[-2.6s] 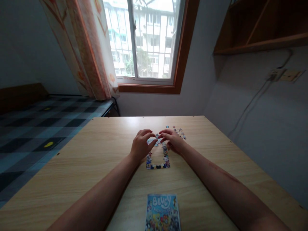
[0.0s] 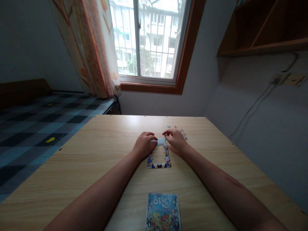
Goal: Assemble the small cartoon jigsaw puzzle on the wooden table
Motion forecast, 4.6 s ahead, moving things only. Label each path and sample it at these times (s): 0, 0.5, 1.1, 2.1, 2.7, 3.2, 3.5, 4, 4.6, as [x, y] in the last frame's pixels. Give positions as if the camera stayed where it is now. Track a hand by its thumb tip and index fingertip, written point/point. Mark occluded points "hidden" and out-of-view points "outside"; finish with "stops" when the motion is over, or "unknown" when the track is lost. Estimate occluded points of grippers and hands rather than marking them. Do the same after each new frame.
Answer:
left hand: [156, 142]/[158, 141] [157, 143]/[160, 144] [150, 135]/[151, 132] [155, 138]/[152, 134] [154, 137]/[151, 134] [150, 134]/[150, 132] [150, 134]/[150, 133] [149, 134]/[147, 132] [146, 134]/[146, 133]
right hand: [166, 136]/[162, 136] [163, 141]/[160, 133] [164, 139]/[161, 131] [164, 140]/[161, 133] [164, 141]/[161, 134] [168, 132]/[165, 128] [182, 126]/[179, 123] [194, 130]/[190, 128] [191, 129]/[187, 127]

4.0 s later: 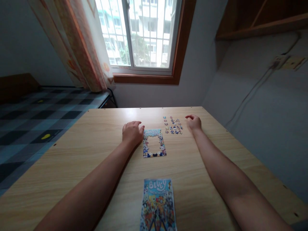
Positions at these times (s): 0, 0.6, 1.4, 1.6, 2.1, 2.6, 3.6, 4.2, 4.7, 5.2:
blue and black puzzle piece: [165, 117] [165, 117] [165, 117] [165, 117] [165, 117] [165, 117] [165, 117] [165, 114] [164, 111] [160, 140]
right hand: [189, 120]/[185, 118] [186, 119]/[182, 117] [175, 120]/[175, 122] [181, 117]/[180, 118] [181, 115]/[179, 118] [181, 114]/[179, 116] [165, 118]/[166, 115] unknown

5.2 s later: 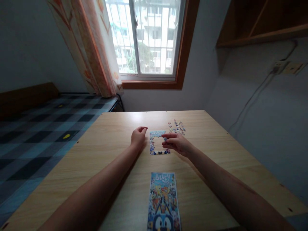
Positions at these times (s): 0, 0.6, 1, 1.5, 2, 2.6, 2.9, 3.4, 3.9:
blue and black puzzle piece: [165, 139] [164, 140] [161, 143] [161, 143] [162, 142] [160, 148] stops
left hand: [145, 129]/[147, 129] [158, 142]/[158, 138] [159, 143]/[159, 142] [159, 144]/[158, 145] [160, 146]/[162, 142] [159, 148]/[160, 147] [159, 149]/[160, 147] [157, 151]/[160, 139] [158, 152]/[160, 140]
right hand: [164, 141]/[162, 137] [164, 141]/[165, 139] [162, 144]/[164, 144] [162, 144]/[164, 142] [163, 145]/[164, 142] [163, 149]/[161, 150] [163, 149]/[161, 151] [162, 151]/[160, 154] [162, 152]/[159, 154]

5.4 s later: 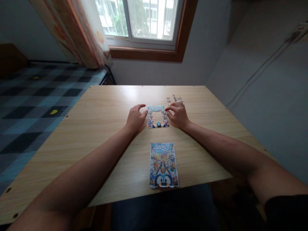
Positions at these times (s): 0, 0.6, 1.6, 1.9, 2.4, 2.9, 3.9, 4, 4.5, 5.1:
dark blue puzzle piece: hidden hidden hidden hidden [179, 105] [177, 104] [156, 114] stops
left hand: [146, 111]/[146, 106] [143, 113]/[145, 107] [142, 113]/[145, 107] [143, 113]/[145, 108] [142, 113]/[145, 108] [142, 113]/[145, 108] [154, 117]/[155, 110] [154, 117]/[155, 111] stops
right hand: [167, 111]/[165, 112] [185, 97]/[182, 96] [178, 103]/[176, 102] [176, 104]/[176, 103] [175, 105]/[175, 105] [175, 105]/[176, 104] [157, 114]/[154, 109] stops

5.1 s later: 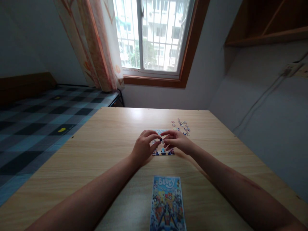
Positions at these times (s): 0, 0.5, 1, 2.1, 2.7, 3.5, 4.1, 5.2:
dark blue puzzle piece: [161, 140] [162, 140] [162, 139] [162, 140] [165, 144] [167, 151] stops
left hand: [160, 141]/[161, 139] [159, 140]/[160, 139] [160, 141]/[161, 138] [160, 141]/[160, 141] [161, 144]/[162, 143] [163, 152]/[164, 153] stops
right hand: [163, 142]/[160, 136] [162, 144]/[159, 136] [162, 141]/[164, 137] [164, 141]/[164, 140] [169, 146]/[167, 147] [171, 150]/[167, 152] [171, 150]/[168, 153] [189, 127]/[185, 126]

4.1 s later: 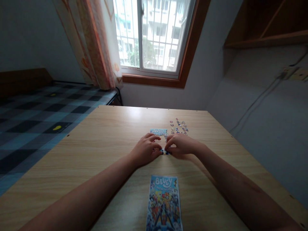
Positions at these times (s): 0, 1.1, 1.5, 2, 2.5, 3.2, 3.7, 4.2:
left hand: [161, 151]/[161, 152] [161, 151]/[162, 152] [149, 131]/[151, 132] [138, 125]/[142, 126] [139, 126]/[142, 126] [140, 126]/[143, 127] [141, 127]/[144, 127] [143, 128]/[145, 128]
right hand: [169, 150]/[165, 153] [187, 127]/[183, 126] [190, 126]/[186, 124] [190, 123]/[187, 122] unknown

